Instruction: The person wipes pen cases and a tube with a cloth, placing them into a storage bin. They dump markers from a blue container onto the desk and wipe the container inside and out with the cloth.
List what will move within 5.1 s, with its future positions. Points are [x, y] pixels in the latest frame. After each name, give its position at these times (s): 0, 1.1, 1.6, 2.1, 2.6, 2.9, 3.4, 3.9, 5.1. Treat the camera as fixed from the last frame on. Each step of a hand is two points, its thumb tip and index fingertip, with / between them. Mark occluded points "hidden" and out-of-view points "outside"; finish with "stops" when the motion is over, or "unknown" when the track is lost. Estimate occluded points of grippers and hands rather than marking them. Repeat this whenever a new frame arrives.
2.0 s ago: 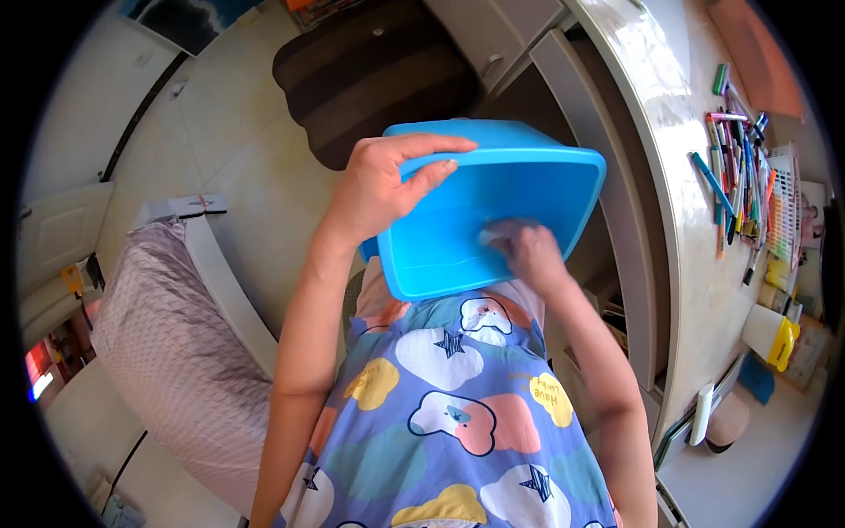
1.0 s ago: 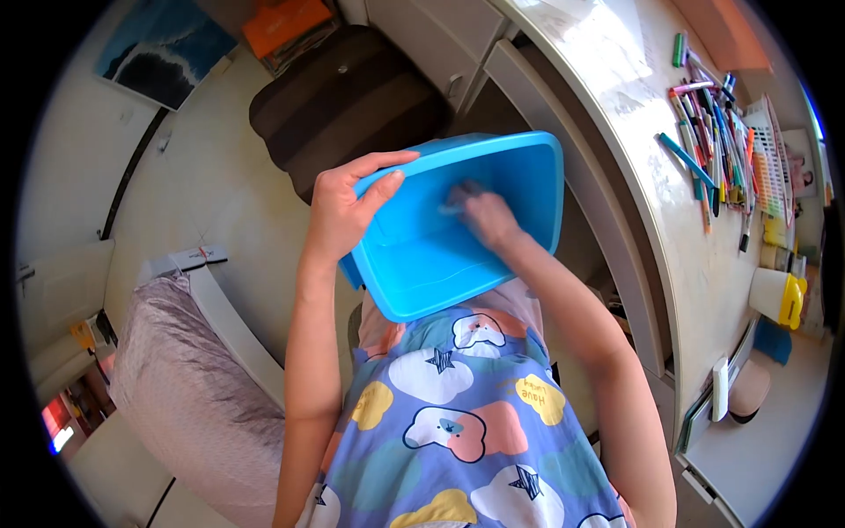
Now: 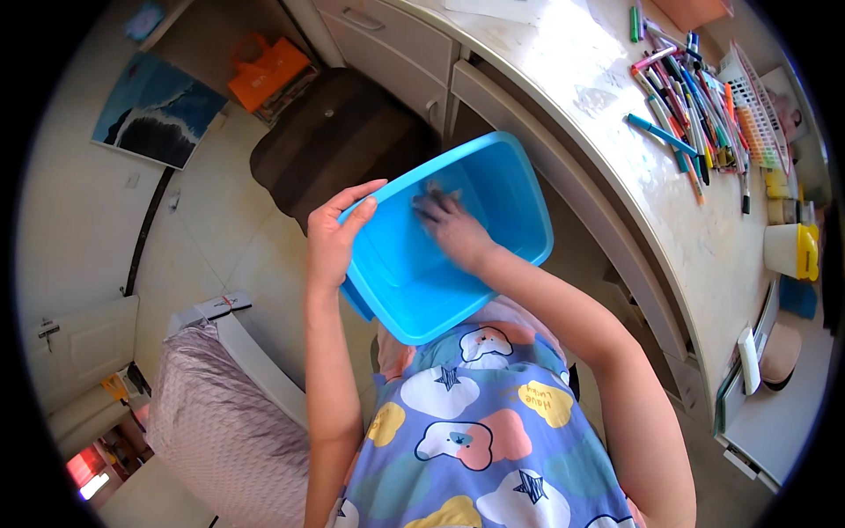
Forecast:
blue plastic bin: [446, 235] [443, 234] [446, 247] [445, 243] [449, 239] [449, 242] [451, 237] [450, 233] [473, 259]
white wiping cloth: [438, 201] [454, 187] [468, 238] [472, 212] [485, 212] [479, 202] [466, 203] [428, 230] [490, 243]
left hand: [378, 200]/[382, 184] [376, 199]/[382, 185] [381, 212]/[387, 197] [380, 211]/[385, 196] [386, 214]/[391, 195] [385, 217]/[389, 195] [383, 210]/[388, 190] [373, 205]/[379, 188] [419, 224]/[426, 207]
right hand: [440, 228]/[421, 208] [456, 201]/[447, 179] [478, 229]/[477, 226] [455, 237]/[455, 201] [443, 223]/[468, 187] [445, 209]/[447, 170] [444, 200]/[448, 170] [388, 244]/[379, 220] [450, 289]/[439, 288]

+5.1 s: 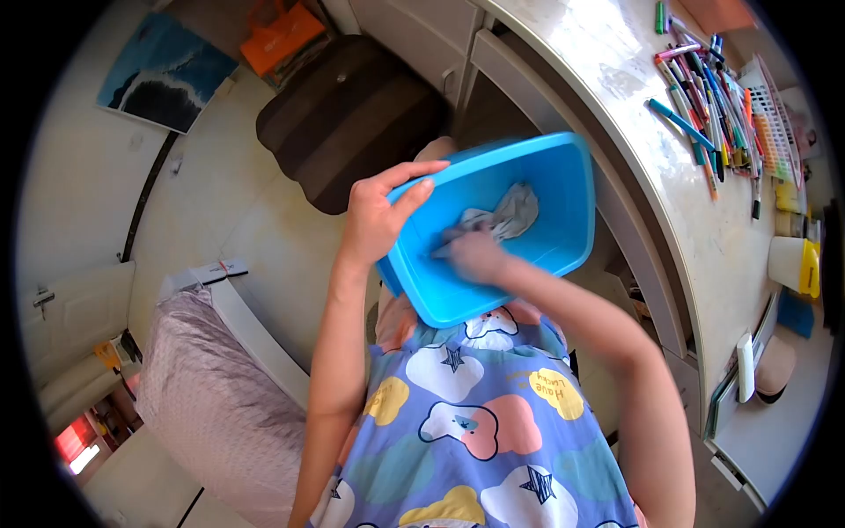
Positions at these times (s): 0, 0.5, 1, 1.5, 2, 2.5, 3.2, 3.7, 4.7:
blue plastic bin: [486, 224] [453, 215] [449, 215] [450, 226] [451, 217] [453, 222] [443, 254] [431, 245] [412, 176]
white wiping cloth: [499, 218] [460, 223] [449, 165] [465, 230] [339, 188] [394, 155] [484, 123] [509, 157] [389, 79]
left hand: [433, 183]/[440, 168] [393, 156]/[401, 151] [384, 169]/[391, 159] [382, 165]/[399, 163] [260, 170]/[353, 133] [351, 178]/[355, 151] [365, 241]/[357, 203] [339, 259]/[335, 221] [322, 153]/[315, 119]
right hand: [455, 262]/[443, 260] [448, 251]/[444, 241] [458, 182]/[445, 167] [460, 224]/[463, 223] [347, 223]/[322, 187] [407, 181]/[387, 146] [488, 152]/[497, 112] [506, 184]/[520, 145] [432, 90]/[397, 48]

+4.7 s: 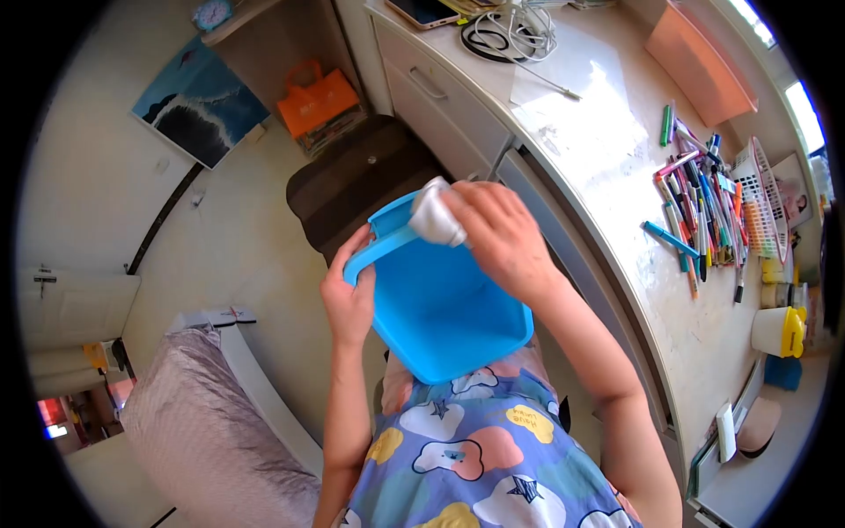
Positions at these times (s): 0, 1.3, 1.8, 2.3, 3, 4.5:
blue plastic bin: [442, 290] [460, 280] [465, 279] [447, 288] [477, 296] [495, 295]
white wiping cloth: [437, 215] [460, 243] [397, 247] [398, 316] [450, 383] [461, 250]
left hand: [368, 259]/[364, 227] [363, 245]/[368, 232] [351, 270]/[361, 254] [337, 272]/[351, 254] [412, 241]/[413, 232] [458, 225]/[451, 220]
right hand: [469, 226]/[448, 191] [469, 244]/[476, 229] [404, 254]/[402, 240] [407, 322]/[393, 314] [462, 392]/[445, 389] [462, 269]/[467, 242]

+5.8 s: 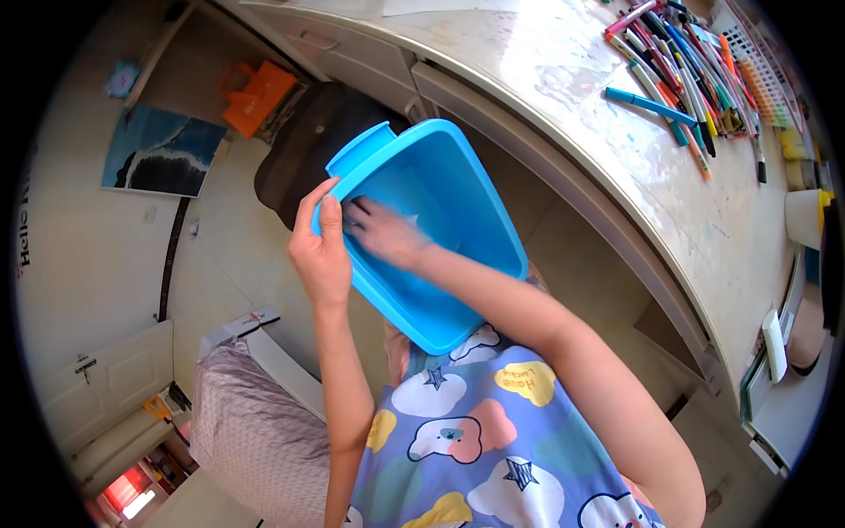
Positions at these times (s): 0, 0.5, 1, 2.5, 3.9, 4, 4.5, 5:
blue plastic bin: [422, 234] [418, 235] [413, 238] [294, 228] [326, 136] [329, 140] [328, 159] [330, 140]
white wiping cloth: [370, 219] [428, 217] [415, 260] [464, 246] [418, 189] [428, 186] [418, 192] [407, 166]
left hand: [331, 195]/[336, 182] [341, 185]/[344, 174] [334, 193]/[338, 180] [248, 286]/[231, 284] [390, 175]/[385, 150] [380, 186]/[383, 160] [395, 196]/[378, 179] [404, 164]/[393, 144]
right hand: [366, 238]/[350, 215] [434, 233]/[427, 208] [415, 274]/[389, 264] [442, 239]/[440, 235] [406, 192]/[403, 164] [417, 190]/[413, 162] [407, 194]/[402, 169] [396, 167]/[395, 146]

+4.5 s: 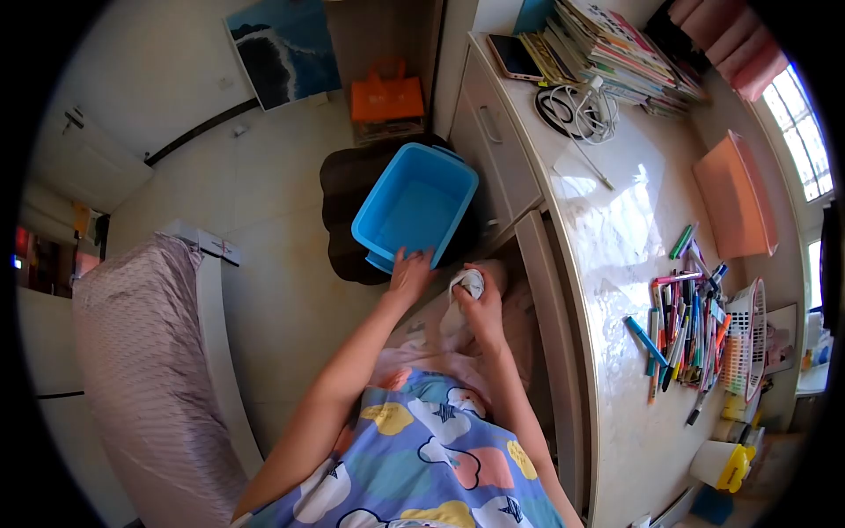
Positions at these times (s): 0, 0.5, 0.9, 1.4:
blue plastic bin: [415, 207] [430, 197] [440, 196] [515, 197]
white wiping cloth: [465, 290] [468, 265] [489, 273] [577, 325]
left hand: [432, 273]/[430, 251] [459, 259]/[463, 238] [470, 259]/[476, 232] [573, 269]/[587, 264]
right hand: [458, 286]/[466, 266] [461, 260]/[470, 245] [481, 270]/[491, 249] [563, 310]/[592, 296]

